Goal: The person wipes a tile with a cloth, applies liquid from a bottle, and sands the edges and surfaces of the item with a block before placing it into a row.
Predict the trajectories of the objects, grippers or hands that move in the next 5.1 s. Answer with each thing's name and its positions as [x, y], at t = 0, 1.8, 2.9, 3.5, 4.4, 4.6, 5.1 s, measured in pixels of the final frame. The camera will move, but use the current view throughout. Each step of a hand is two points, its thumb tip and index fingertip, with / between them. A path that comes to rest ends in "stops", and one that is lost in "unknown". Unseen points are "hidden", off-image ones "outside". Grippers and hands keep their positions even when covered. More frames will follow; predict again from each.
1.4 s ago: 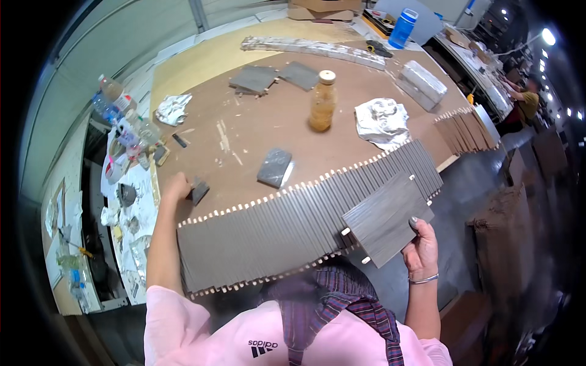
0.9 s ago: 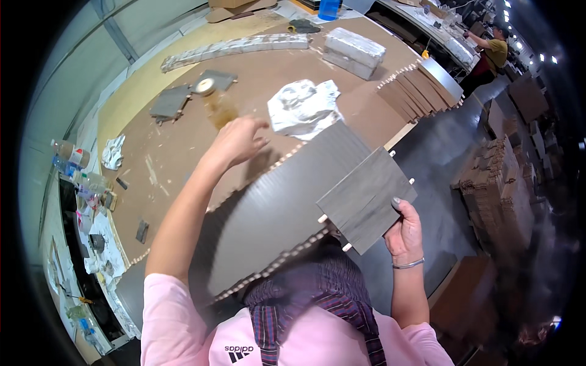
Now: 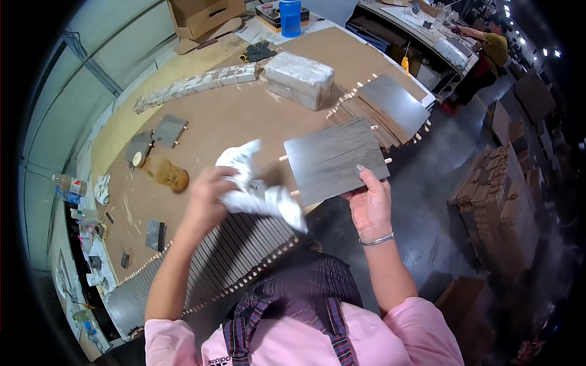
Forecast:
white cloth: [255, 188] [252, 176] [244, 180] [240, 197] [181, 254] [186, 257] [199, 253]
grey wood-grain tile with dowels: [336, 161] [301, 239] [297, 252] [287, 232] [325, 154] stops
left hand: [233, 199]/[240, 185] [254, 167]/[254, 151] [244, 160]/[240, 150] [258, 205]/[259, 192] [164, 263]/[159, 249] [170, 265]/[166, 250] [188, 258]/[185, 244]
right hand: [359, 170]/[359, 156] [276, 237]/[246, 254] [280, 247]/[255, 267] [296, 230]/[291, 218] [299, 178]/[301, 173] [279, 212]/[278, 206] [338, 174]/[365, 162]

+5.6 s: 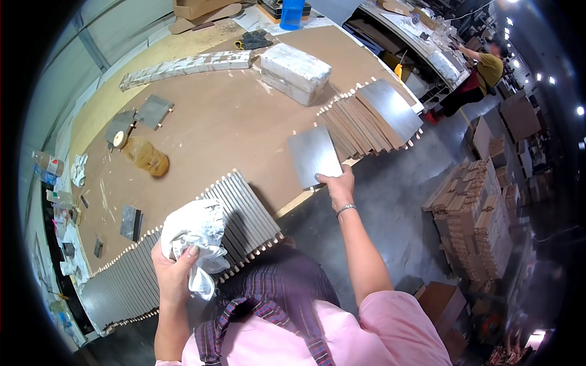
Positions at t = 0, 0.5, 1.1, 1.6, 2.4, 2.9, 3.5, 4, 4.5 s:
white cloth: [197, 238] [209, 203] [228, 161] [181, 196] [182, 215] [185, 222] [184, 250] [192, 246] [197, 263]
grey wood-grain tile with dowels: [315, 156] [297, 170] [259, 202] [241, 211] [217, 228] [219, 235] [222, 227] [225, 221] [208, 225]
left hand: [194, 248]/[187, 228] [214, 218]/[205, 191] [228, 192]/[222, 182] [187, 199]/[178, 191] [220, 256]/[229, 236] [224, 258]/[225, 239] [189, 237]/[184, 226] [190, 226]/[188, 217] [208, 237]/[210, 230]
right hand: [317, 174]/[333, 166] [322, 189]/[322, 169] [303, 229]/[308, 195] [296, 234]/[296, 199] [278, 242]/[274, 212] [277, 243]/[273, 218] [282, 245]/[277, 213] [284, 242]/[281, 204] [253, 227]/[253, 200]

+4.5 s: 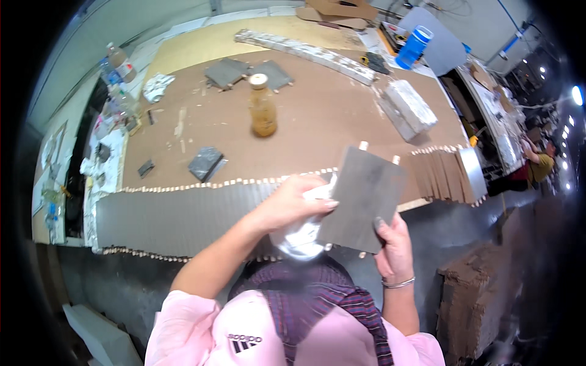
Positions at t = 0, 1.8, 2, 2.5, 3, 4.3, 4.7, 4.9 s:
white cloth: [302, 231] [281, 148] stops
grey wood-grain tile with dowels: [363, 200] [349, 209] [351, 213] [362, 216] [355, 223] [376, 209] [365, 214] [344, 215]
small grey sanding block: [146, 167] [287, 178] [300, 186] [319, 213] [325, 218] [283, 195] [196, 146] [170, 162]
left hand: [332, 211]/[329, 206] [297, 189]/[297, 172] [301, 188]/[304, 175] [305, 228]/[307, 210] [304, 231]/[314, 219] [268, 203]/[276, 192] [184, 143]/[188, 146] [161, 152]/[159, 158]
right hand: [376, 218]/[374, 197] [363, 226]/[361, 196] [367, 229]/[364, 201] [376, 227]/[373, 206] [370, 228]/[365, 210] [385, 216]/[390, 200] [377, 223]/[381, 200] [357, 221]/[360, 201]

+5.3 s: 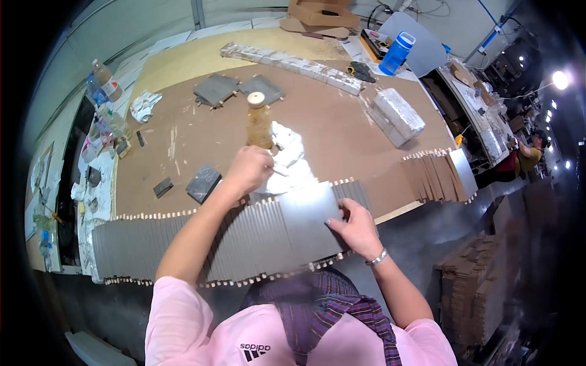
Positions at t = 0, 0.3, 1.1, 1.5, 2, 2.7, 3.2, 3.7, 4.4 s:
white cloth: [287, 163] [287, 151] [290, 160] [255, 174] [239, 166] [251, 167] [255, 169] [250, 168] [268, 203]
bottle of amber liquid: [259, 122] [259, 122] [259, 122] [259, 122] [267, 120] [290, 119] [299, 105] [278, 109] [286, 123]
left hand: [270, 168]/[270, 161] [287, 113]/[285, 111] [241, 138]/[246, 146] [242, 136]/[243, 135] [224, 154]/[228, 146] [241, 149]/[247, 135] [244, 154]/[250, 138] [236, 162]/[242, 141] [277, 247]/[299, 228]
right hand: [329, 221]/[333, 205] [324, 174]/[336, 140] [329, 127]/[321, 115] [281, 146]/[279, 135] [263, 140]/[270, 111] [297, 128]/[281, 114] [295, 117]/[283, 109] [285, 124]/[283, 101] [333, 203]/[341, 192]

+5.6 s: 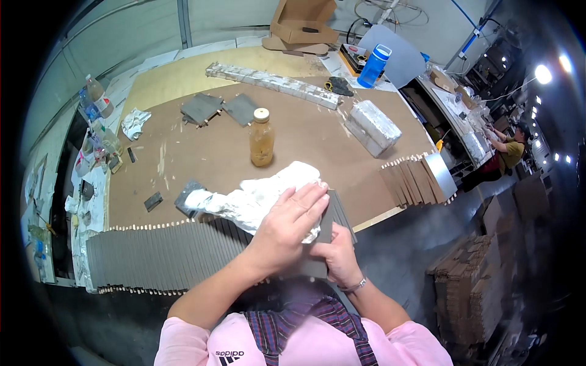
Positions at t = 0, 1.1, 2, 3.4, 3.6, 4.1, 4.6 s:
white cloth: [263, 197] [314, 200] [309, 194] [318, 228] [296, 206] [218, 219] [216, 251]
grey wood-grain tile with dowels: [309, 238] [344, 232] [332, 237] [348, 243] [349, 242] [371, 193] [377, 191]
left hand: [293, 219]/[318, 192] [295, 247]/[325, 236] [300, 213]/[310, 201] [340, 200]/[353, 184] [295, 173]/[303, 165] [161, 178]/[163, 155] [164, 215]/[165, 196]
right hand: [311, 247]/[306, 228] [360, 240]/[352, 218] [343, 254]/[336, 231] [327, 234]/[317, 249] [340, 234]/[327, 257] [384, 182]/[383, 176] [432, 211]/[428, 209]

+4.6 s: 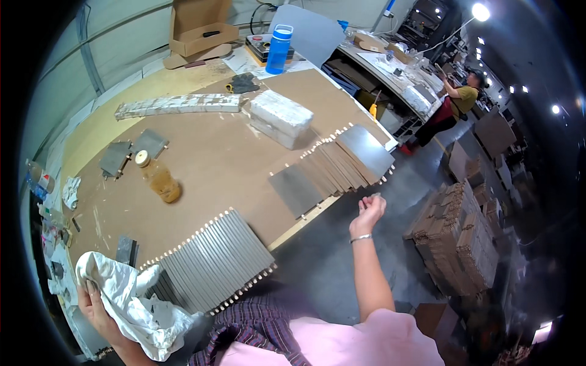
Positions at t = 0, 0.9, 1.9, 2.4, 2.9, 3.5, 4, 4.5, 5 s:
white cloth: [142, 304] [159, 293] [248, 235] [219, 214] [195, 221] [203, 273] [213, 237] [173, 215] [173, 215]
grey wood-grain tile with dowels: hidden hidden [239, 238] [245, 250] [238, 265] [232, 248] [236, 272] [225, 267] [193, 271]
left hand: [91, 285]/[88, 268] [119, 271]/[117, 251] [245, 272]/[256, 245] [204, 226]/[219, 208] [186, 224]/[189, 198] [246, 291]/[267, 277] [220, 255]/[235, 241] [186, 233]/[189, 229] [154, 259]/[154, 250]
right hand: [374, 191]/[370, 189] [311, 214]/[310, 207] [274, 252]/[265, 225] [264, 273]/[256, 236] [280, 233]/[227, 240] [261, 224]/[226, 235] [250, 226]/[216, 232] [246, 225]/[207, 235] [241, 243]/[208, 247]

